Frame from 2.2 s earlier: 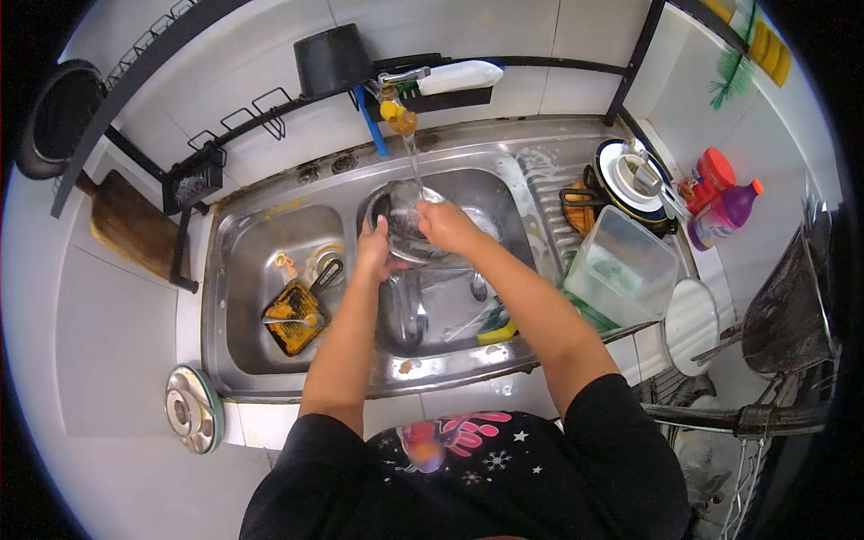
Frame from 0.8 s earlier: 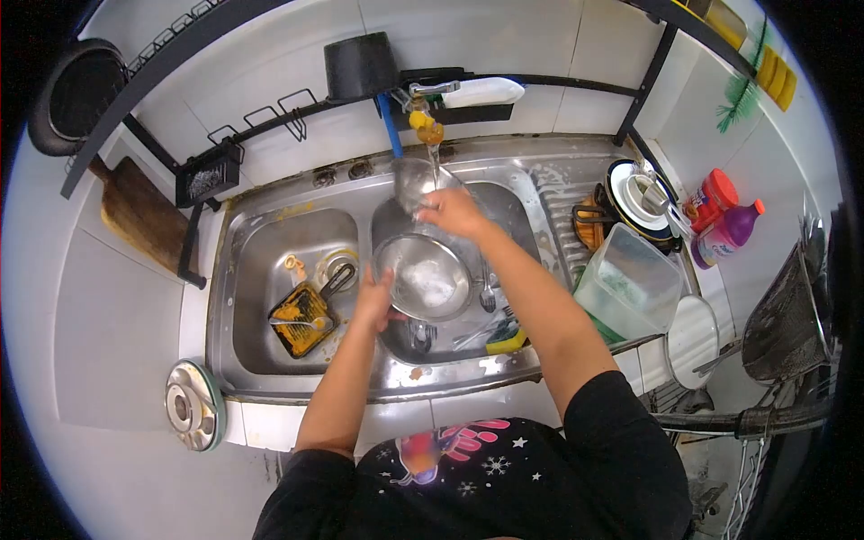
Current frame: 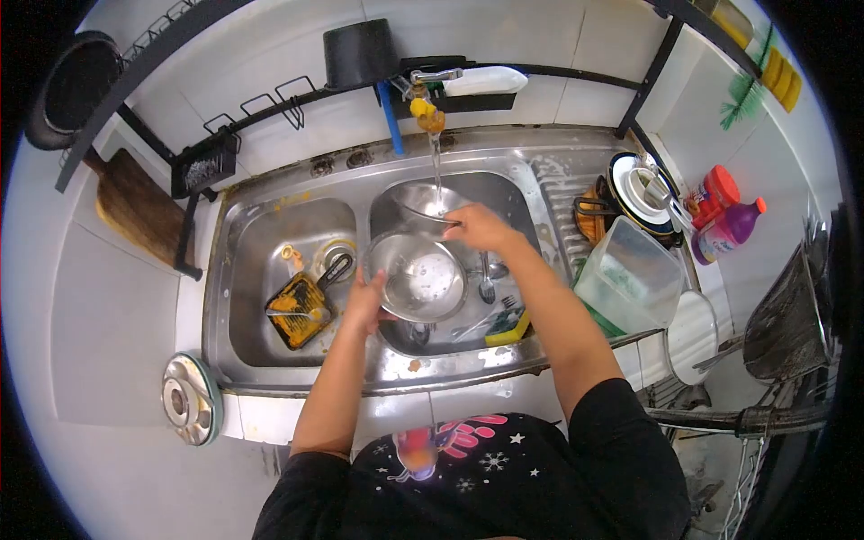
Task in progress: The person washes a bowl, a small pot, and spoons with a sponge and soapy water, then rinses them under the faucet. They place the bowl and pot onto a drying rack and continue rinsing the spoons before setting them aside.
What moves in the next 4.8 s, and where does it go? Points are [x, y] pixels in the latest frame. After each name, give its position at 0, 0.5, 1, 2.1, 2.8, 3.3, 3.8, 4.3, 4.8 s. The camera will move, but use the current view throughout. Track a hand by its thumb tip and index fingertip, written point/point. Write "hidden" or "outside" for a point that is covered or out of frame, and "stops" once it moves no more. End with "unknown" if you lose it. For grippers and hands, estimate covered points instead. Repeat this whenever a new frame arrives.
large steel bowl: [416, 277] [420, 281] [419, 278] [450, 258] [474, 207] [470, 156] [437, 238] [415, 281] [419, 279]
medium steel bowl: [431, 204] [458, 201] [420, 167] [487, 208] [533, 176] [535, 186] [535, 197] [437, 195] [415, 181]
left hand: [384, 270]/[371, 261] [389, 274]/[369, 268] [387, 274]/[376, 265] [424, 251]/[415, 236] [450, 203]/[444, 184] [440, 161]/[433, 153] [402, 215]/[405, 179] [384, 266]/[380, 257] [395, 296]/[391, 276]
right hand: [446, 239]/[446, 230] [486, 228]/[480, 229] [440, 202]/[432, 199] [501, 209]/[502, 199] [531, 202]/[539, 192] [532, 210]/[542, 203] [517, 235]/[520, 224] [458, 222]/[452, 219] [424, 176]/[427, 164]

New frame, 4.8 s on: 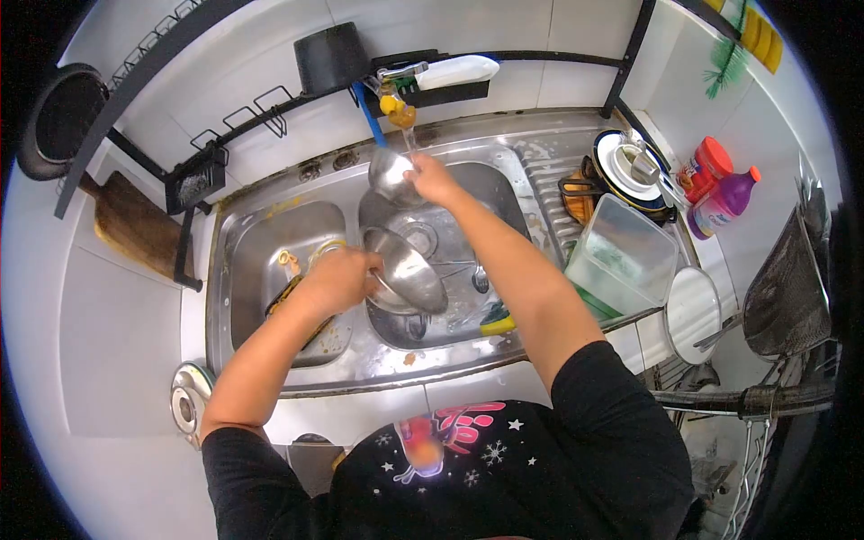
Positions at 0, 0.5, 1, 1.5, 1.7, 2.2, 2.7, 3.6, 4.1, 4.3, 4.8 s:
large steel bowl: [402, 273] [409, 195] [430, 258] [448, 291] [441, 293] [450, 324] [448, 338] [459, 307] [422, 295] [390, 279] [621, 504]
medium steel bowl: [397, 177] hidden hidden hidden hidden hidden hidden [456, 333] [422, 307] [381, 286] [626, 519]
left hand: [380, 290]/[375, 271] [386, 175]/[383, 168] [404, 202]/[402, 215] [397, 242]/[403, 241] [388, 241]/[396, 234] [411, 280]/[406, 282] [417, 291]/[425, 284] [408, 304]/[416, 295] [366, 301]/[372, 268] [337, 303]/[327, 275] [603, 497]/[626, 469]
right hand: [405, 171]/[407, 159] [424, 186]/[423, 183] [443, 208]/[441, 219] [454, 254]/[453, 255] [446, 251]/[448, 247] [461, 325]/[462, 287] [470, 341]/[474, 335] [463, 382]/[459, 386] [617, 489]/[628, 481] outside outside

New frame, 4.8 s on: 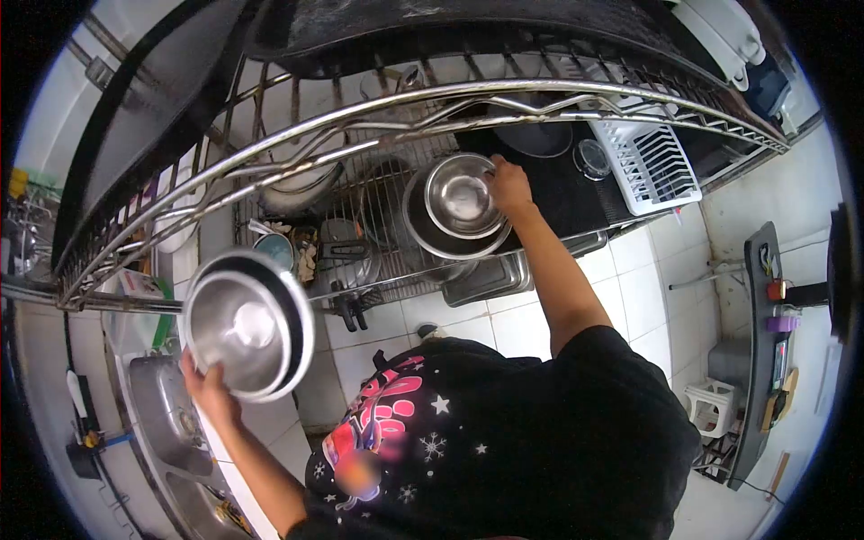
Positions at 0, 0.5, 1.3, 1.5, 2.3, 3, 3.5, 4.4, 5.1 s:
large steel bowl: [251, 325] [413, 210] [458, 207] [458, 207] [458, 207] [458, 207] [458, 207] hidden hidden
medium steel bowl: [239, 333] [398, 197] [404, 164] [427, 184] [451, 205] hidden hidden hidden hidden
small steel bowl: [466, 196] [527, 155] [544, 161] [549, 154] [451, 204] [431, 223] [431, 223] hidden hidden
yellow and green sponge: [185, 384] [185, 384] [185, 384] [185, 384] [185, 384] [185, 384] [185, 384] [195, 389] [110, 339]
left hand: [215, 366]/[195, 342] [353, 201]/[353, 204] [363, 168]/[368, 180] [384, 184]/[377, 184] [374, 242]/[372, 228] [195, 462]/[191, 454] [179, 476]/[175, 469] [202, 511]/[198, 506] [193, 480]/[190, 474]
right hand: [487, 177]/[494, 164] [559, 148]/[562, 146] [569, 159]/[577, 146] [570, 154]/[576, 140] [480, 190]/[491, 160] [411, 273]/[388, 234] [212, 412]/[192, 400] [203, 390]/[201, 387] [113, 332]/[111, 327]

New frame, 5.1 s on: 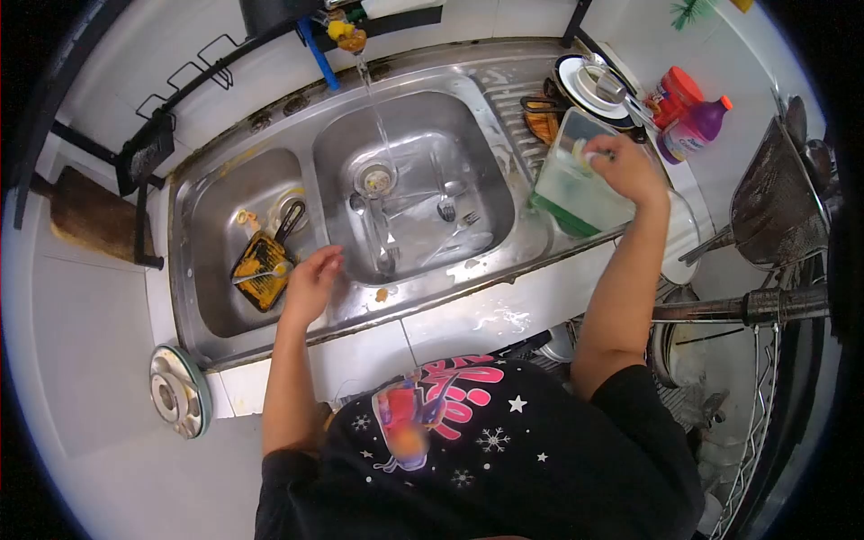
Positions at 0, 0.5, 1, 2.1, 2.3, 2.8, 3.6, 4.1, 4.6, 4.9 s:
yellow and green sponge: [585, 154] [579, 170] [603, 125] [401, 140] [413, 123] [427, 140] [435, 140] [424, 139] [430, 136] [457, 123]
bunch of metal spoons and forks: [445, 200] [447, 203] [430, 189] [400, 198] [401, 179] [394, 170] [405, 183] [408, 183] [394, 168] [405, 162]
left hand: [334, 264]/[340, 252] [434, 191]/[454, 182] [424, 207]/[421, 199] [412, 178]/[410, 180] [415, 180]/[413, 186] [407, 174]/[406, 183] [411, 178]/[414, 217] [404, 171]/[412, 215] [407, 167]/[412, 190] [413, 173]/[413, 191]
right hand: [594, 163]/[591, 150] [588, 183]/[582, 174] [618, 140]/[614, 115] [397, 143]/[404, 125] [411, 114]/[423, 108] [410, 142]/[412, 139] [424, 122]/[417, 123] [414, 132]/[404, 127] [410, 142]/[410, 143] [435, 121]/[448, 114]

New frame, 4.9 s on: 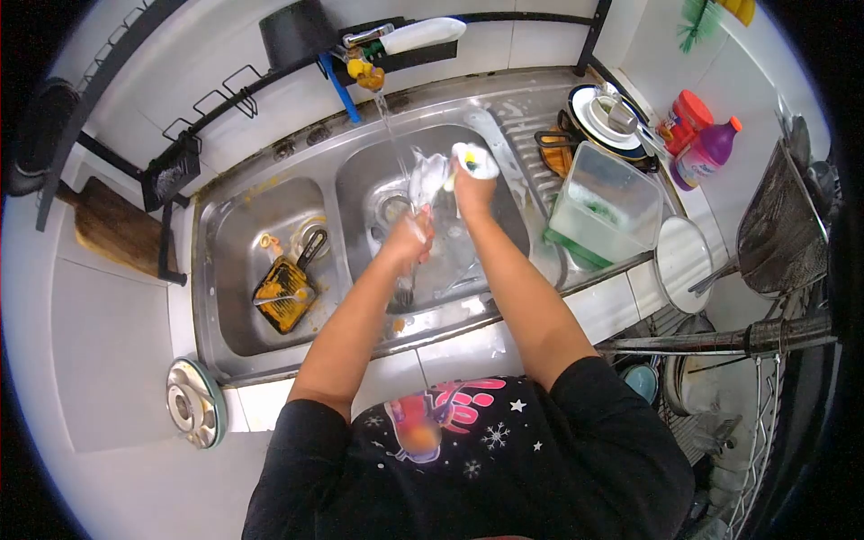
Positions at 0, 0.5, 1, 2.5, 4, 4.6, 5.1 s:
yellow and green sponge: [473, 161] [478, 145] [446, 164] [449, 149] [424, 159] [420, 287] [416, 244]
bunch of metal spoons and forks: [424, 197] [431, 201] [416, 205] [412, 213] [371, 208] [343, 215] [354, 213]
left hand: [431, 209]/[431, 226] [436, 216]/[432, 231] [428, 214]/[414, 237] [425, 229]/[422, 246] [380, 233]/[374, 247] [360, 233]/[361, 241] [372, 228]/[374, 235]
right hand: [452, 157]/[464, 150] [460, 140]/[462, 142] [442, 147]/[439, 156] [441, 138]/[443, 146] [403, 174]/[410, 170] [429, 289]/[428, 287] [436, 274]/[434, 269]

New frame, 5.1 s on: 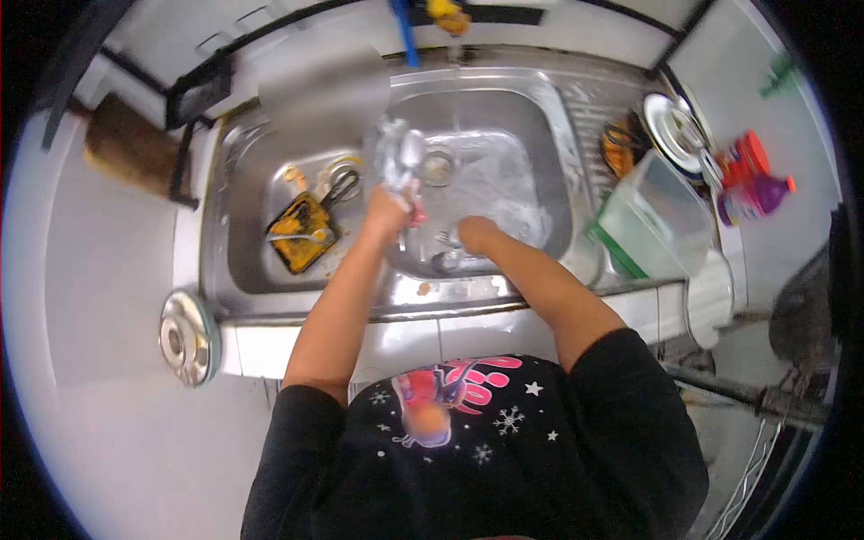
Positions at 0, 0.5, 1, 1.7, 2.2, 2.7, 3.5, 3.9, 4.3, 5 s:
yellow and green sponge: [455, 207] [461, 159] [487, 139] [482, 150] [443, 190] [443, 256] [486, 142] [494, 132] [476, 144] [433, 202]
bunch of metal spoons and forks: [400, 162] [430, 158] [447, 156] [442, 157] [393, 131] [372, 132] [448, 158] [453, 168] [437, 167] [383, 165]
left hand: [417, 182]/[417, 190] [452, 182]/[453, 181] [460, 179]/[462, 195] [459, 175]/[463, 192] [411, 129]/[417, 134] [397, 138]/[400, 154] [461, 179]/[467, 182] [467, 198]/[470, 204] [461, 186]/[464, 200] [402, 177]/[403, 186]
right hand: [469, 242]/[467, 236] [447, 152]/[454, 148] [474, 131]/[480, 125] [472, 139]/[465, 142] [427, 193]/[429, 182] [455, 271]/[454, 263] [465, 138]/[474, 135] [472, 129]/[478, 126] [462, 138]/[463, 137] [427, 208]/[429, 204]

